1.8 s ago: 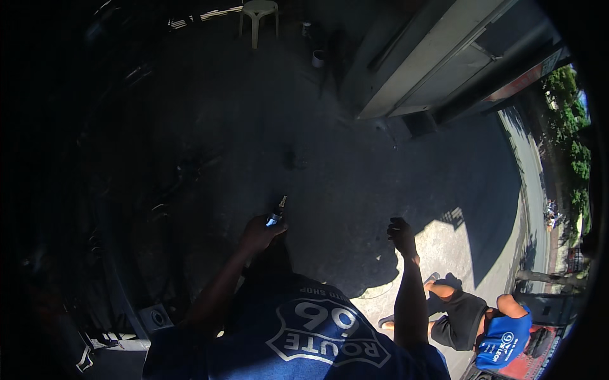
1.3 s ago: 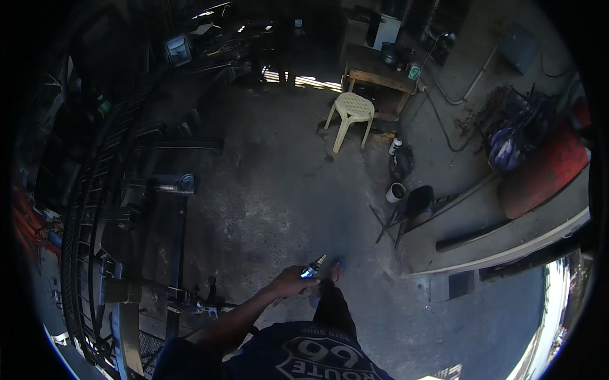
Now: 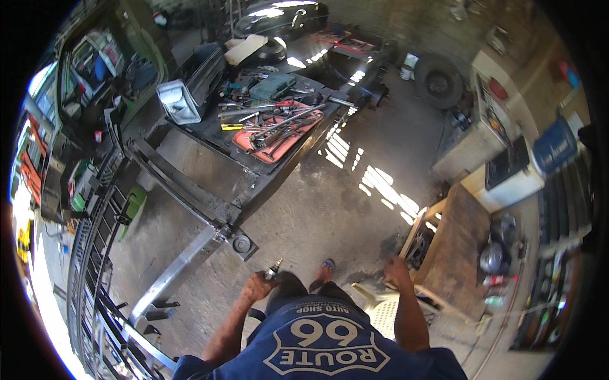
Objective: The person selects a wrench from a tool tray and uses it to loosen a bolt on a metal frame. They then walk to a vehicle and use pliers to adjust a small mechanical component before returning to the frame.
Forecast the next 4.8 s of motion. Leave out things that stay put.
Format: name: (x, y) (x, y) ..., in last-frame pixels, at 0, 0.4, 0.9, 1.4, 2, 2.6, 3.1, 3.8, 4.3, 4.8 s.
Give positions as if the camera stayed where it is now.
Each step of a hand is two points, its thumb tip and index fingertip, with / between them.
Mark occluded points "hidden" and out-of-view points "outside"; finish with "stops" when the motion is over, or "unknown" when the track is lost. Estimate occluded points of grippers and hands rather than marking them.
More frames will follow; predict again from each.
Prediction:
silver air die grinder with brass fitting: (270, 274) (273, 210) (270, 175) (316, 169) (296, 170) (290, 166) (291, 166) (284, 153) (289, 160) (293, 166)
left hand: (279, 280)/(267, 281) (284, 211)/(274, 220) (282, 168)/(275, 182) (322, 158)/(323, 176) (304, 161)/(303, 176) (297, 158)/(295, 172) (298, 157)/(296, 172) (294, 146)/(290, 160) (296, 151)/(293, 165) (299, 157)/(300, 171)
right hand: (383, 264)/(385, 264) (361, 147)/(352, 142) (326, 110)/(324, 110) (314, 114)/(312, 117) (304, 136)/(297, 140) (302, 135)/(296, 139) (306, 133)/(298, 137) (290, 113)/(292, 109) (274, 121)/(269, 119) (282, 134)/(279, 137)

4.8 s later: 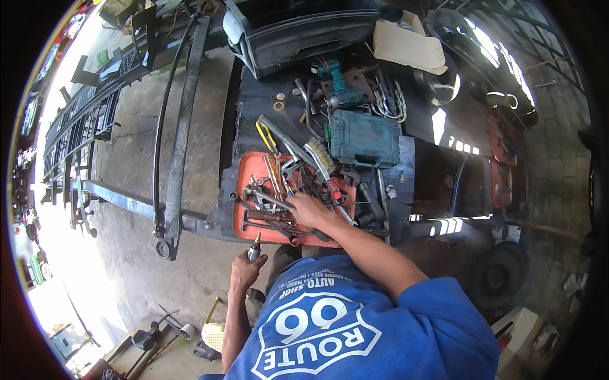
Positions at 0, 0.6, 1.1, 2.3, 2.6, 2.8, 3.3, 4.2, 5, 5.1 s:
silver air die grinder with brass fitting: (253, 254) (257, 245) (264, 253) (261, 257) (259, 260) (258, 262) (245, 270) (242, 258) (260, 255) (260, 256)
chrome offset box wrench: hidden hidden hidden hidden hidden hidden hidden (315, 180) (286, 210) (286, 209)
left hand: (265, 257)/(255, 261) (269, 251)/(257, 251) (277, 258)/(264, 260) (272, 263)/(261, 265) (269, 265)/(258, 265) (269, 266)/(259, 268) (256, 270)/(249, 273) (255, 257)/(248, 257) (249, 242)/(269, 246) (243, 241)/(268, 245)
right hand: (293, 208)/(290, 203) (390, 172)/(396, 170) (388, 152)/(385, 157) (336, 231)/(337, 225) (334, 226)/(336, 221) (301, 196)/(302, 192) (270, 179)/(267, 176) (332, 133)/(306, 130) (280, 216)/(291, 216) (280, 214)/(291, 214)

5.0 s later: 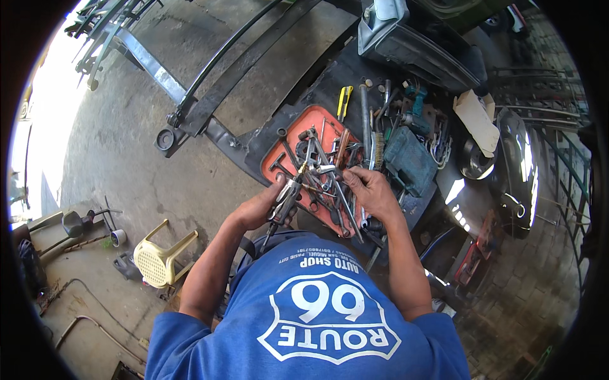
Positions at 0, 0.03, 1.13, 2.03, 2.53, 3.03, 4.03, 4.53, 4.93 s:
silver air die grinder with brass fitting: (286, 199) (286, 201) (286, 201) (284, 209) (288, 214) (295, 206) (299, 187) (298, 192) (292, 208)
chrome offset box wrench: (347, 173) (347, 172) (334, 174) (330, 188) (334, 191) (338, 196) (334, 195) (333, 195) (347, 192)
left hand: (287, 181)/(297, 196) (281, 176)/(298, 195) (276, 173)/(305, 198) (279, 182)/(306, 209) (284, 195)/(306, 206) (293, 222)/(302, 205) (310, 194)/(304, 188) (311, 207)/(302, 203) (304, 230)/(297, 224)
right hand: (343, 176)/(343, 181) (344, 174)/(343, 180) (333, 173)/(331, 182) (331, 186)/(331, 195) (335, 191)/(337, 201) (336, 197)/(336, 200) (331, 197)/(331, 197) (332, 200)/(331, 197) (346, 197)/(344, 196)

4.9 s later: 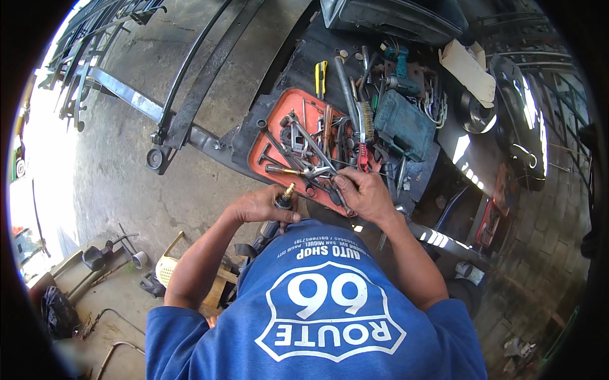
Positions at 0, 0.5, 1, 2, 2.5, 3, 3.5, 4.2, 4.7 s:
silver air die grinder with brass fitting: (283, 202) (291, 198) (304, 199) (310, 205) (312, 213) (310, 209) (275, 192) (265, 195) (266, 191)
chrome offset box wrench: (337, 175) (335, 185) (342, 193) (348, 199) (354, 208) (357, 206) (346, 145) (333, 149) (333, 149)
left hand: (298, 222)/(291, 217) (307, 219)/(301, 212) (315, 215)/(308, 205) (322, 220)/(314, 212) (323, 225)/(319, 210) (320, 224)/(314, 212) (293, 204)/(282, 203) (265, 176)/(292, 172) (278, 189)/(289, 179)
right hand: (335, 181)/(335, 179) (323, 191)/(322, 188) (338, 194)/(337, 193) (341, 201)/(340, 200) (341, 212)/(343, 212) (343, 212)/(345, 212) (340, 153)/(341, 152) (361, 185)/(370, 175) (369, 196)/(373, 185)

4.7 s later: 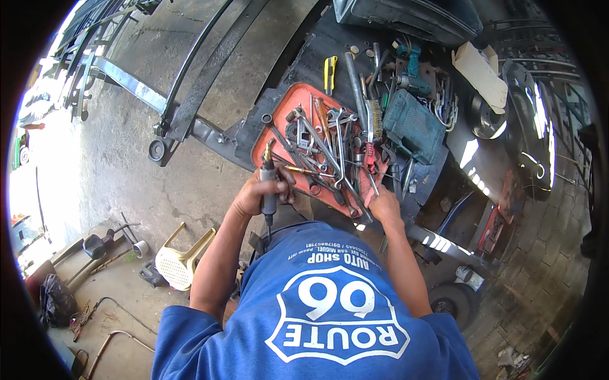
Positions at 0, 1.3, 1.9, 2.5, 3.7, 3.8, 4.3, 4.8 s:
silver air die grinder with brass fitting: (268, 188) (304, 196) (308, 206) (268, 188) (165, 131) (171, 120) (150, 112) (145, 123)
straight steel combination wrench: (373, 186) (336, 196) (338, 209) (294, 185) (191, 163) (196, 165) (173, 150) (162, 169)
left hand: (281, 187)/(293, 177) (318, 213)/(310, 202) (320, 218)/(310, 212) (283, 201)/(275, 204) (165, 141)/(161, 126) (170, 132)/(167, 117) (152, 121)/(157, 105) (145, 128)/(157, 132)
right hand: (373, 197)/(379, 185) (342, 207)/(334, 193) (341, 216)/(337, 205) (303, 191)/(300, 183) (192, 177)/(196, 166) (196, 179)/(201, 168) (169, 164)/(175, 154) (148, 176)/(160, 173)

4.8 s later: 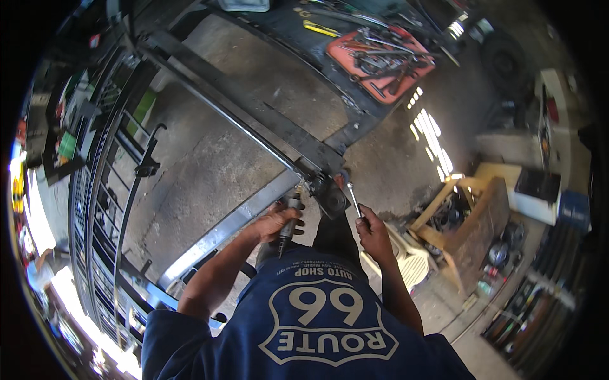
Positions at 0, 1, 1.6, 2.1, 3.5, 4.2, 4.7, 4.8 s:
silver air die grinder with brass fitting: (290, 217) (255, 204) (259, 190) (257, 183) (250, 191) (261, 184) (263, 186) (259, 182)
straight steel combination wrench: (356, 202) (356, 230) (309, 232) (291, 224) (273, 218) (266, 224) (269, 233) (263, 228)
left hand: (302, 212)/(304, 207) (273, 208)/(273, 187) (264, 201)/(270, 183) (253, 193)/(271, 184) (264, 195)/(266, 183) (272, 179)/(261, 173) stops
right hand: (357, 221)/(358, 208) (360, 242)/(358, 231) (311, 247)/(313, 234) (299, 237)/(297, 226) (288, 224)/(287, 220) (284, 238)/(274, 225) (283, 243)/(276, 237) (279, 238)/(274, 234)

